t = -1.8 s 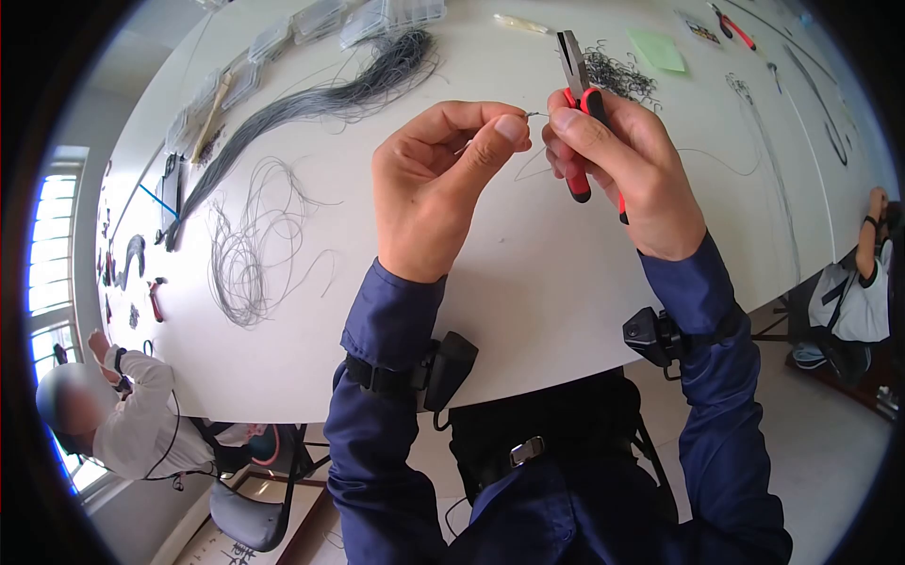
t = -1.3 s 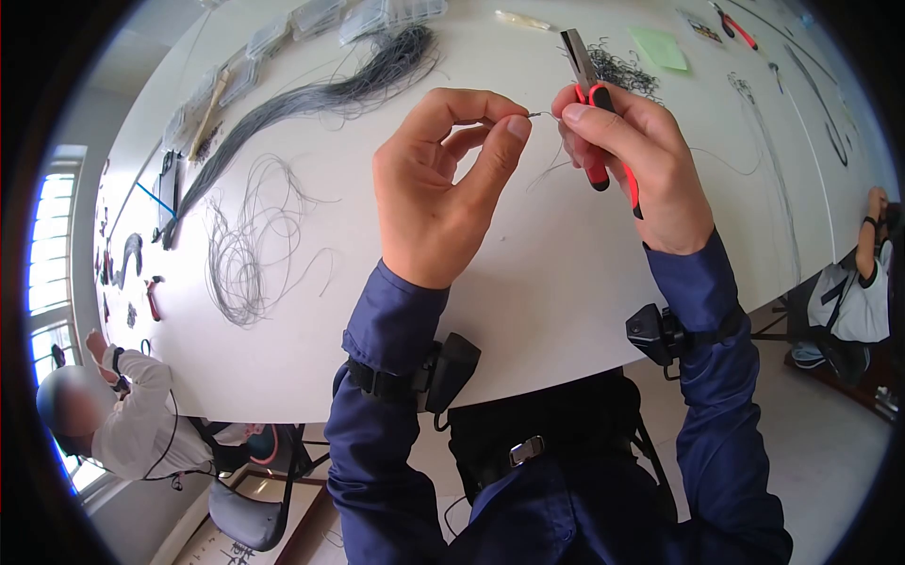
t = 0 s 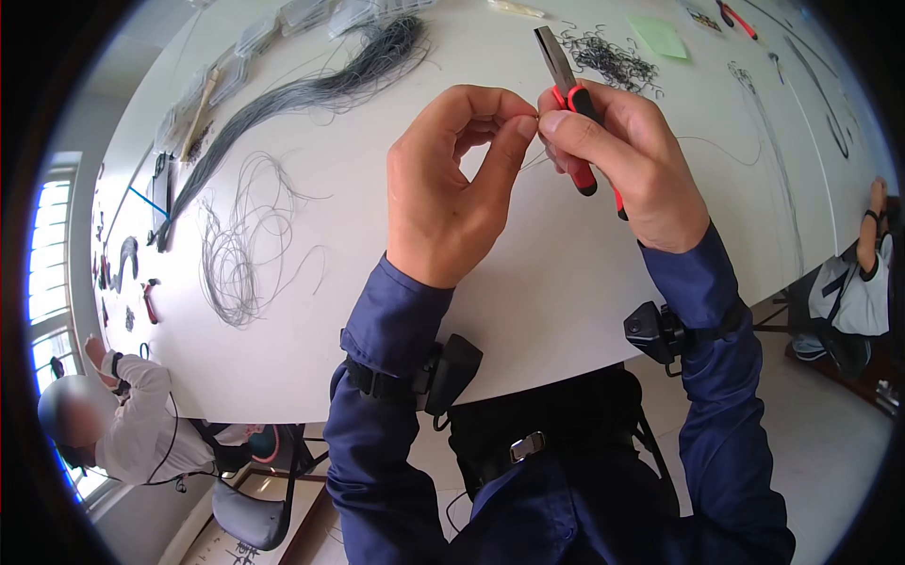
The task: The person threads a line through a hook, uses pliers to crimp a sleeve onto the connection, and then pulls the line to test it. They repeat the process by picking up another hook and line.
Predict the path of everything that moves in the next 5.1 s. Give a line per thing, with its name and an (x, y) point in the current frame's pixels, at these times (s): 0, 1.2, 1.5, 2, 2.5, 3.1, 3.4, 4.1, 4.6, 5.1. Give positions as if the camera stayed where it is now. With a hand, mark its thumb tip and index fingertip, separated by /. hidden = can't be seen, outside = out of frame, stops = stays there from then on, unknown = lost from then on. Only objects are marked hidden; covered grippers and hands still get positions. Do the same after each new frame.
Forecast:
red and black flat-nose pliers: (571, 96) (575, 97) (576, 94) (575, 95) (584, 95) (592, 97) (598, 99) (600, 98) (600, 94) (590, 96)
small dark fishing hook: (537, 119) (539, 115) (543, 114) (543, 117) (550, 119) (554, 118) (558, 121) (550, 118) (558, 124) (545, 119)
right hand: (551, 119)/(544, 134) (558, 112)/(550, 138) (563, 105)/(545, 126) (564, 104)/(544, 128) (566, 113)/(545, 126) (575, 117)/(550, 127) (585, 123)/(553, 119) (585, 120)/(567, 125) (582, 118)/(563, 123) (575, 117)/(546, 125)

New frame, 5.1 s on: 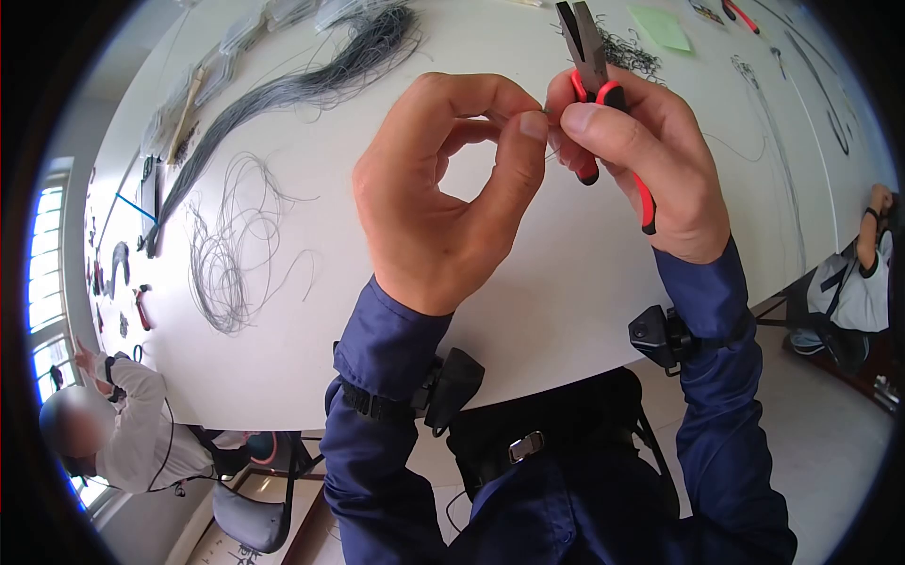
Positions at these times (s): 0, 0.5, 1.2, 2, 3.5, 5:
red and black flat-nose pliers: (597, 90) (590, 97) (595, 94) (608, 72) (581, 88) (576, 108)
thin gray fishing line: (552, 153) (553, 156) (556, 157) (555, 128) (542, 141) (539, 133)
small dark fishing hook: (546, 114) (542, 118) (540, 110) (529, 93) (538, 102) (542, 118)
left hand: (527, 124)/(513, 101) (528, 130)/(510, 114) (526, 122)/(509, 105) (524, 110)/(509, 99) (525, 108)/(529, 110) (510, 103)/(514, 76)
right hand: (580, 114)/(547, 121) (573, 128)/(549, 138) (579, 122)/(549, 131) (583, 87)/(560, 99) (559, 95)/(538, 129) (572, 104)/(540, 148)

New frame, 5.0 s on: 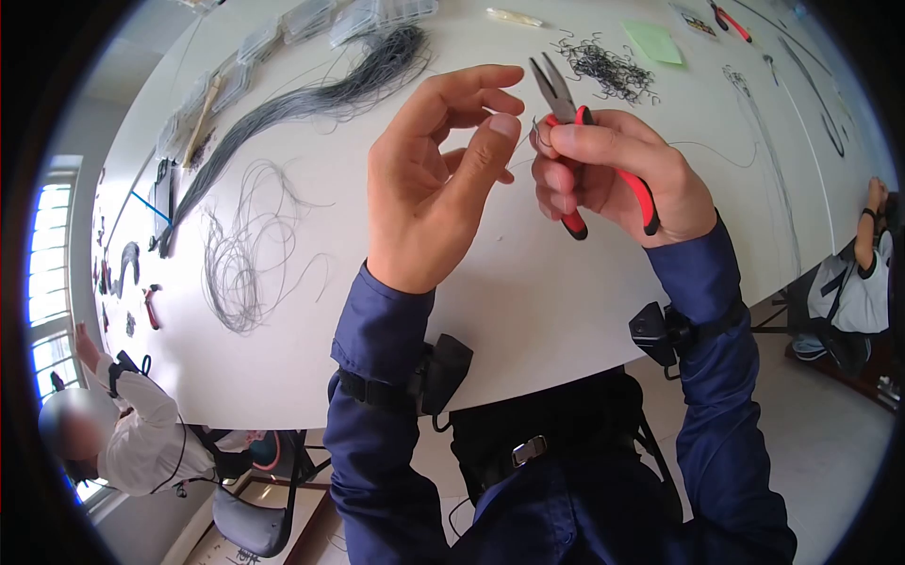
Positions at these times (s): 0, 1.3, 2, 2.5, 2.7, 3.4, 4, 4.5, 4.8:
red and black flat-nose pliers: (571, 121) (600, 134) (589, 170) (603, 168) (595, 170) (590, 178) (612, 125) stops
thin gray fishing line: (539, 144) (539, 198) (535, 199) (537, 196) (538, 196) (535, 195) (540, 182) stops
left hand: (514, 118)/(517, 94) (514, 153)/(511, 140) (515, 153)/(510, 134) (514, 149)/(508, 134) (516, 147)/(509, 133) (511, 153)/(503, 141) (530, 162)/(523, 136) (514, 149)/(509, 128) (519, 151)/(511, 129)
right hand: (567, 119)/(540, 158) (578, 153)/(578, 176) (563, 192)/(597, 175) (571, 189)/(602, 173) (566, 191)/(599, 175) (561, 196)/(594, 183) (565, 144)/(571, 134) (555, 143)/(566, 135) (567, 145)/(570, 136)

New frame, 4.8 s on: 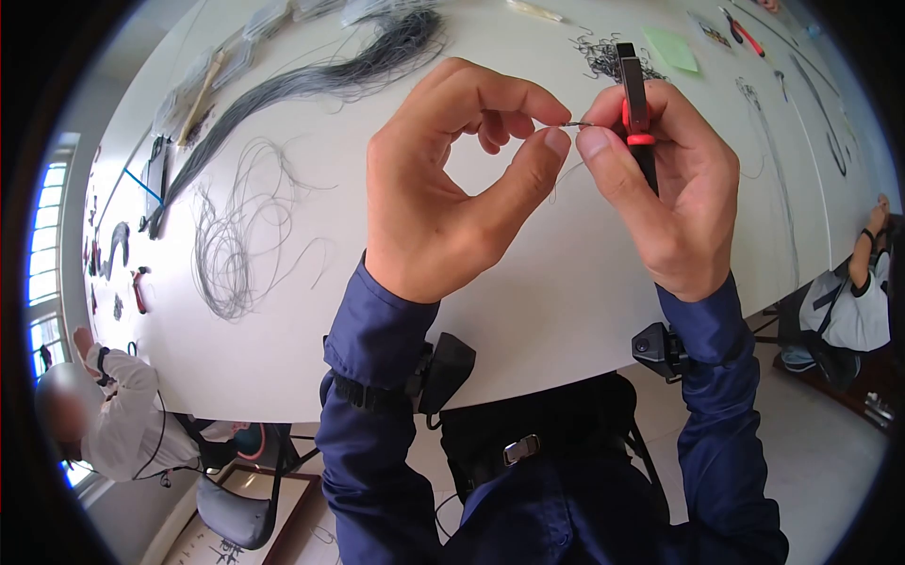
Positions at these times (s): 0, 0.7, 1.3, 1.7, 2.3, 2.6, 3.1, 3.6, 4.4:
red and black flat-nose pliers: (638, 130) (644, 139) (650, 140) (648, 135) (632, 136) (628, 135) (610, 147) (606, 161) (604, 164)
small dark fishing hook: (583, 124) (587, 129) (591, 127) (587, 127) (576, 130) (572, 128) (550, 113) (551, 116) (546, 122)
left hand: (547, 143)/(540, 119) (548, 146)/(545, 123) (551, 141)/(547, 120) (543, 143)/(542, 124) (546, 140)/(542, 130) (549, 139)/(540, 128) (530, 120)/(521, 113) stops
right hand: (596, 141)/(599, 132) (597, 141)/(601, 134) (601, 141)/(599, 131) (597, 141)/(597, 132) (583, 145)/(586, 134) (579, 143)/(586, 134) (568, 166)/(589, 148) (569, 181)/(596, 163) (571, 179)/(592, 167)

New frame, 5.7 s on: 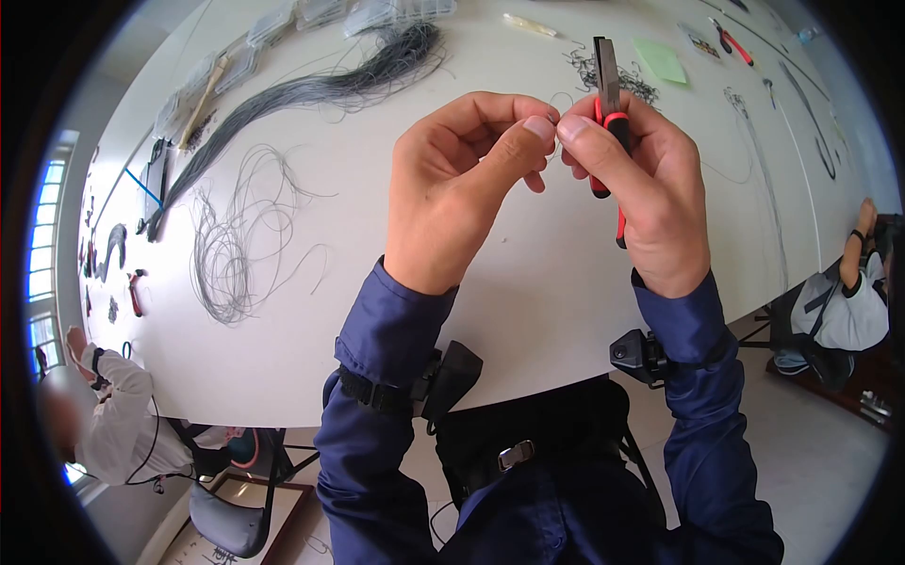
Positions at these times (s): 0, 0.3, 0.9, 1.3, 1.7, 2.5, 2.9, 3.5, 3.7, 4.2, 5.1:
red and black flat-nose pliers: (612, 116) (609, 116) (600, 119) (603, 124) (599, 129) (593, 137) (591, 141) (602, 128) (599, 127) (595, 128) (549, 157)
thin gray fishing line: (563, 95) (558, 94) (551, 98) (554, 96) (553, 97) (550, 102) (555, 103) (555, 102) (552, 102) (550, 103) (662, 156)
small dark fishing hook: (559, 121) (552, 121) (546, 121) (548, 118) (546, 119) (543, 119) (545, 121) (540, 120) (543, 119) (541, 118) (505, 95)
left hand: (538, 126)/(547, 122) (525, 120)/(546, 121) (528, 128)/(542, 126) (521, 117)/(544, 121) (521, 115)/(544, 121) (530, 115)/(542, 125) (533, 112)/(547, 127) (519, 116)/(548, 117) (521, 117)/(548, 120) (520, 124)/(546, 121) (501, 98)/(497, 106)
right hand: (571, 126)/(569, 131) (567, 126)/(571, 128) (561, 125)/(563, 133) (559, 122)/(569, 133) (558, 128)/(569, 137) (550, 135)/(559, 139) (547, 144)/(561, 145) (557, 131)/(558, 142) (557, 132)/(553, 143) (554, 134)/(555, 144) (537, 128)/(518, 187)

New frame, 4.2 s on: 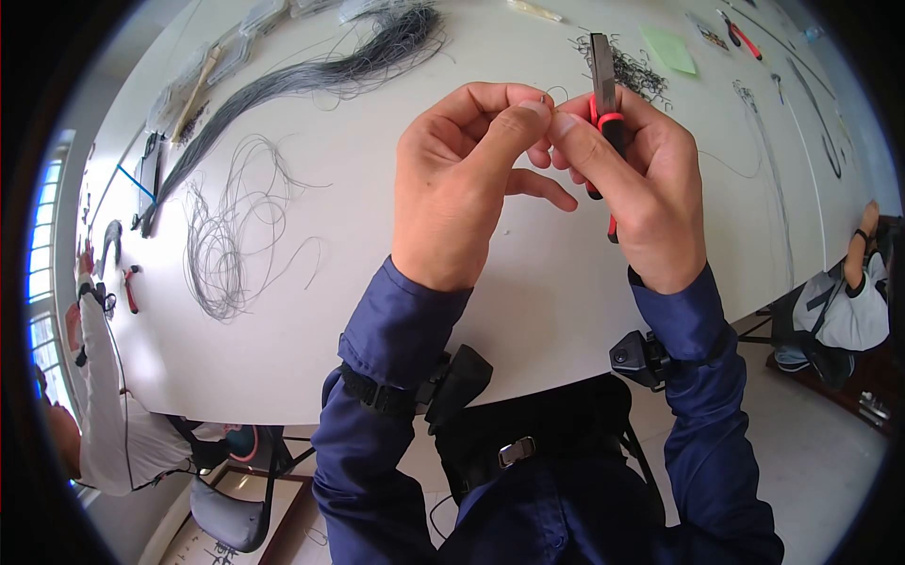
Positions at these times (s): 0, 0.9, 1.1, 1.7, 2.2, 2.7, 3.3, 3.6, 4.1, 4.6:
red and black flat-nose pliers: (607, 116) (557, 145) (559, 145) (562, 150) (553, 226) stops
thin gray fishing line: (559, 88) (678, 149) (680, 150) (684, 152) (599, 144) (581, 112) (647, 105) (696, 163) (726, 184) hidden
small dark fishing hook: (549, 103) (508, 78) (512, 79) (509, 93) (473, 75) (543, 134) (544, 114) hidden hidden hidden
left hand: (525, 109)/(553, 106) (504, 81)/(500, 90) (509, 86)/(505, 92) (507, 90)/(505, 100) (450, 71)/(468, 78) (532, 122)/(535, 131) (533, 117)/(527, 80) (541, 122)/(543, 84) (580, 131)/(599, 173) (577, 127)/(573, 80)
right hand: (562, 120)/(563, 132) (544, 113)/(522, 177) (544, 114)/(532, 182) (548, 118)/(547, 187) (545, 234)/(558, 213) (597, 127)/(597, 120) (678, 104)/(650, 116) (725, 138)/(697, 146) (794, 214)/(766, 229) unknown

